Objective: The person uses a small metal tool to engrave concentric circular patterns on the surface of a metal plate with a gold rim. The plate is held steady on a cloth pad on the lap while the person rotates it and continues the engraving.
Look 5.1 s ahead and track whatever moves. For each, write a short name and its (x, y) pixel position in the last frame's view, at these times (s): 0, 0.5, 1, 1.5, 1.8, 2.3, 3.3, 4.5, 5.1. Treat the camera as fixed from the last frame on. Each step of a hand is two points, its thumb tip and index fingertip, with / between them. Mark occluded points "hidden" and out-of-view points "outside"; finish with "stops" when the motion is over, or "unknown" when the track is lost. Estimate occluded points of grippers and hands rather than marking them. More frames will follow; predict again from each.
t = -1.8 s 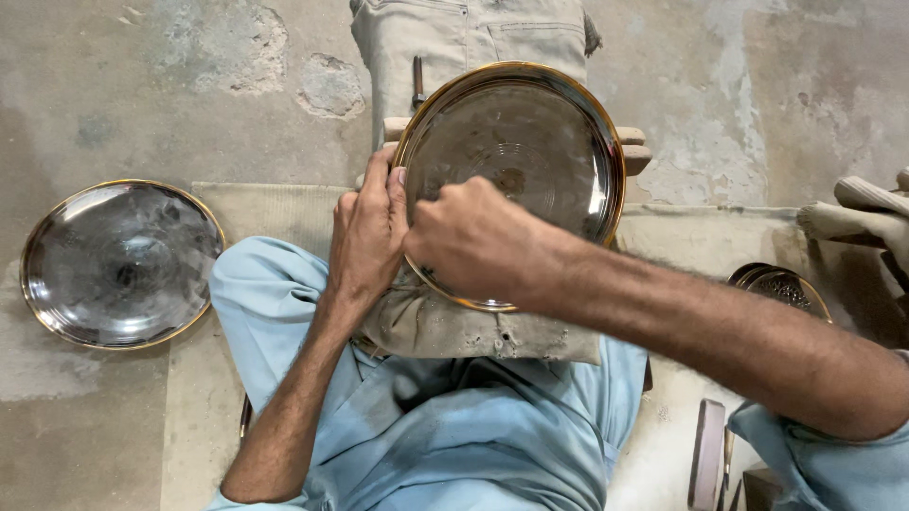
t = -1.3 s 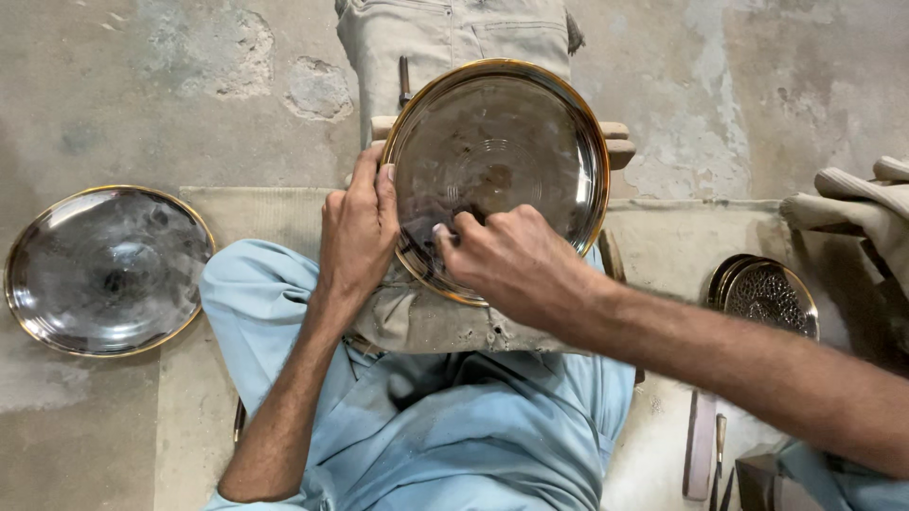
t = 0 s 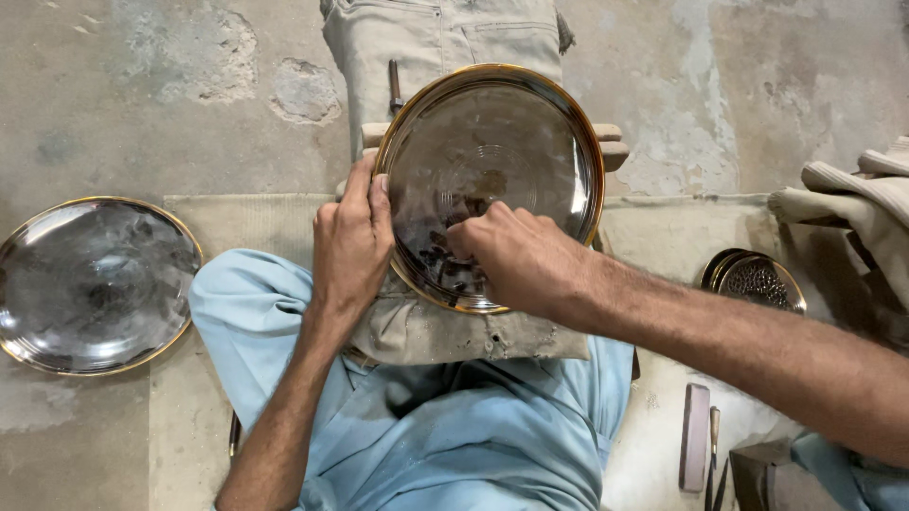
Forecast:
black metal divider compass: (452, 255) (558, 245) (662, 234) (629, 136) (633, 161) (597, 253) (533, 244) (510, 252) (504, 257)
left hand: (380, 179)/(380, 158) (377, 179)/(377, 155) (393, 169)/(386, 166) (391, 254)/(378, 254) (404, 261)/(388, 265) (448, 249)/(448, 228) (514, 262)/(518, 236) (488, 244)/(506, 216) (476, 271)/(488, 243)
right hand: (500, 270)/(468, 252) (456, 251)/(458, 249) (605, 242)/(623, 239) (575, 158)/(597, 160) (581, 184)/(599, 184) (600, 266)/(578, 235) (528, 248)/(532, 245) (540, 279)/(529, 265) (535, 289)/(517, 269)

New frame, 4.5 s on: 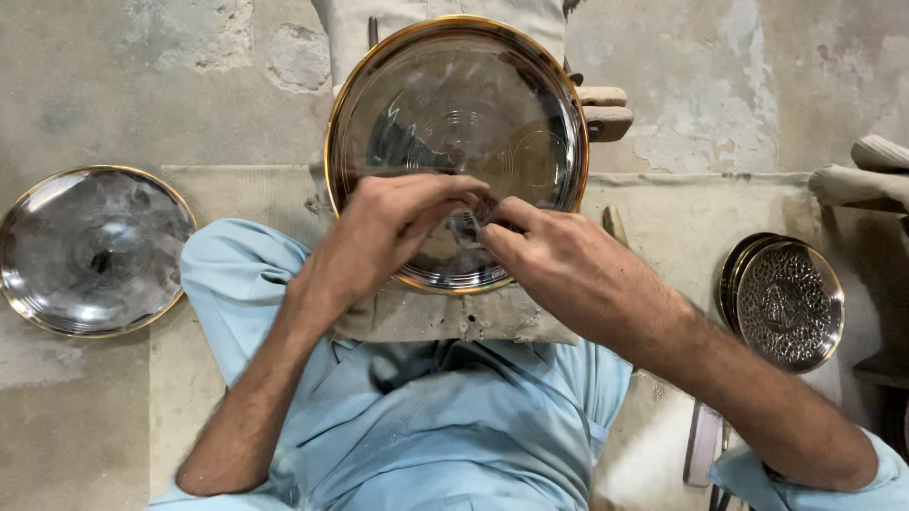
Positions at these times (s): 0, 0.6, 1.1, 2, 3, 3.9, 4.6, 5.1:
black metal divider compass: (486, 227) (480, 232) (478, 235) (473, 222) hidden (468, 235) (449, 244) (446, 245)
left hand: (461, 217)/(482, 187) (448, 246)/(463, 216) (460, 260)/(469, 232) (439, 227)/(467, 196) (439, 256)/(448, 234) (392, 261)/(405, 225) (369, 229)/(371, 202) (395, 242)/(413, 210)
right hand: (517, 257)/(505, 242) (512, 268)/(492, 246) (510, 274)/(489, 246) (471, 260)/(481, 237) (481, 257)/(477, 237) (483, 266)/(473, 241) (483, 278)/(444, 250) (477, 289)/(452, 268)

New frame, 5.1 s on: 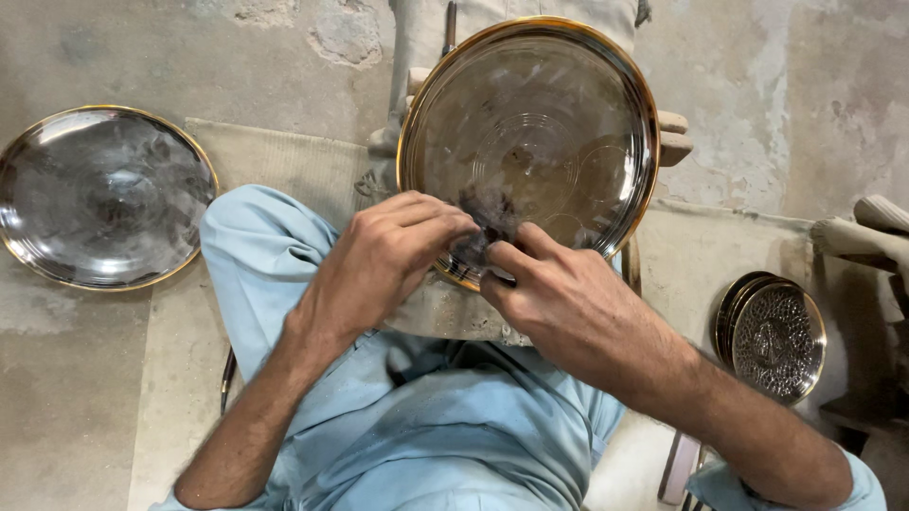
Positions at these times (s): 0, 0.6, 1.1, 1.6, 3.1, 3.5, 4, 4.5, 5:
gold-rimmed metal plate: (527, 156) (527, 156) (527, 156) (538, 173) (535, 174) (540, 172) (532, 173) stops
black metal divider compass: (491, 258) hidden hidden hidden (467, 244) (495, 243) (485, 241) (473, 240) (583, 239)
left hand: (441, 249)/(467, 219) (480, 259)/(476, 250) (446, 259)/(454, 257) (417, 172)/(416, 140) (420, 170)/(423, 142) (423, 171)/(426, 140) (418, 170)/(422, 138) (416, 173)/(420, 142) (415, 172)/(416, 143)
right hand: (519, 308)/(494, 283) (519, 249)/(480, 218) (441, 258)/(457, 205) (515, 311)/(510, 287) (520, 259)/(508, 235) (549, 273)/(534, 233) (513, 237)/(512, 245) (532, 265)/(523, 263) (489, 262)/(489, 259)

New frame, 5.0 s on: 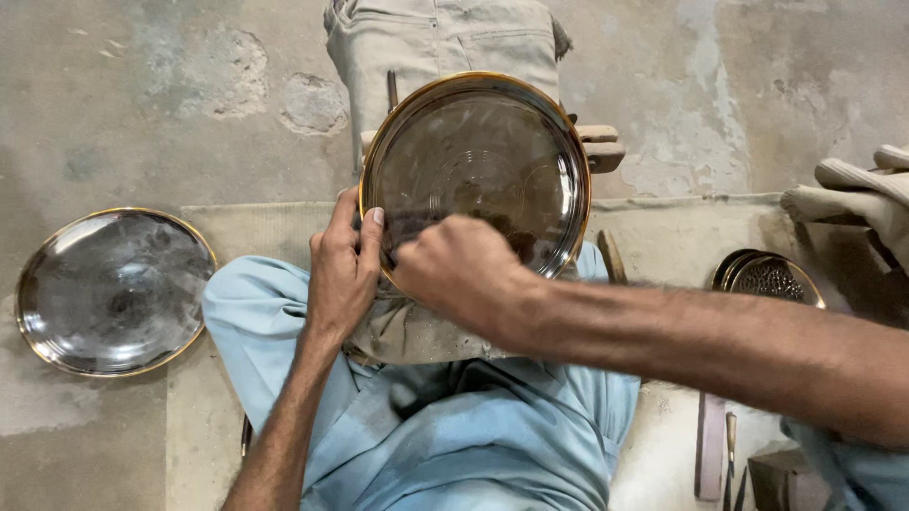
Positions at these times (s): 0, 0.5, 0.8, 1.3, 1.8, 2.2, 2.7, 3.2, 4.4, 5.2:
gold-rimmed metal plate: (474, 190) (489, 203) (485, 209) (485, 204) (473, 192) stops
black metal divider compass: (529, 239) (639, 215) (606, 237) (626, 171) (536, 253) (519, 250) (513, 254) (490, 263) hidden hidden
left hand: (374, 210)/(372, 185) (372, 200)/(371, 192) (370, 205)/(364, 203) (369, 248)/(357, 240) (485, 275)/(496, 245) (484, 279)/(489, 251) (481, 282)/(490, 252) (457, 270)/(465, 245) (452, 288)/(477, 270) (450, 278)/(458, 254)
right hand: (456, 276)/(456, 273) (589, 213)/(593, 199) (566, 264)/(585, 253) (591, 189)/(603, 184) (550, 280)/(523, 262) (529, 273)/(501, 252) (534, 276)/(506, 253) (527, 302)/(501, 274) (495, 276)/(473, 264) (493, 280)/(486, 266)

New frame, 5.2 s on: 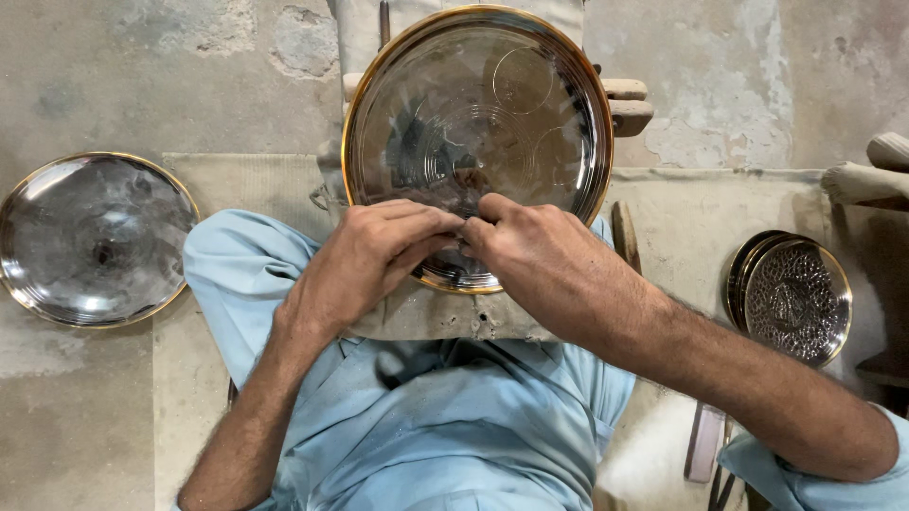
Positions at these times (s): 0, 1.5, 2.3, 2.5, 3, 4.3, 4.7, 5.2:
black metal divider compass: hidden (483, 245) (451, 258) (445, 259) hidden hidden (438, 250) hidden
left hand: (447, 247)/(458, 221) (394, 231)/(396, 207) (419, 238)/(427, 210) (430, 249)/(447, 224) (472, 247)/(478, 226) (435, 251)/(442, 242) (370, 160)/(370, 133) (378, 161)/(376, 138)
right hand: (494, 253)/(489, 237) (475, 267)/(490, 252) (495, 295)/(493, 282) (492, 291)/(485, 272) (470, 228)/(451, 190) (419, 227)/(444, 185) (499, 278)/(479, 256) (474, 291)/(484, 274)

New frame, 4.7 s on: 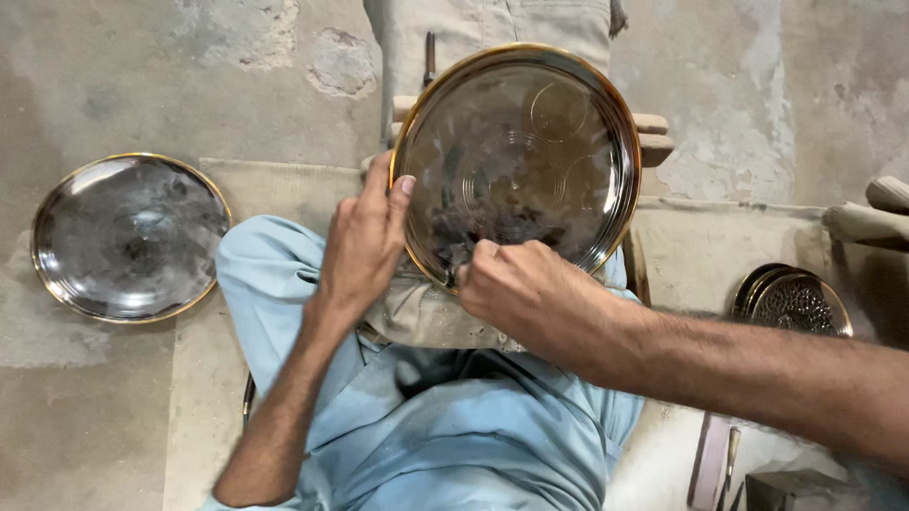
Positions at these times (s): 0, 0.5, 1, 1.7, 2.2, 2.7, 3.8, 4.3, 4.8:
gold-rimmed metal plate: (516, 172) (517, 171) (515, 176) (517, 173) (517, 172) (509, 176) (510, 187) (513, 194) (515, 186)
black metal divider compass: (460, 261) hidden hidden (466, 246) (469, 257) (484, 251) (688, 226) (652, 112) (637, 237)
left hand: (402, 173)/(401, 148) (408, 175)/(405, 152) (407, 175)/(411, 155) (408, 174)/(410, 151) (407, 172)/(412, 149) (404, 174)/(406, 151) (398, 154)/(395, 156) (428, 281)/(408, 293) (450, 236)/(447, 220)
right hand: (519, 291)/(500, 269) (496, 303)/(505, 286) (482, 243)/(489, 241) (515, 248)/(511, 235) (512, 263)/(521, 282) (518, 280)/(498, 259) (642, 242)/(656, 230) (608, 139)/(640, 112) (630, 260)/(609, 211)

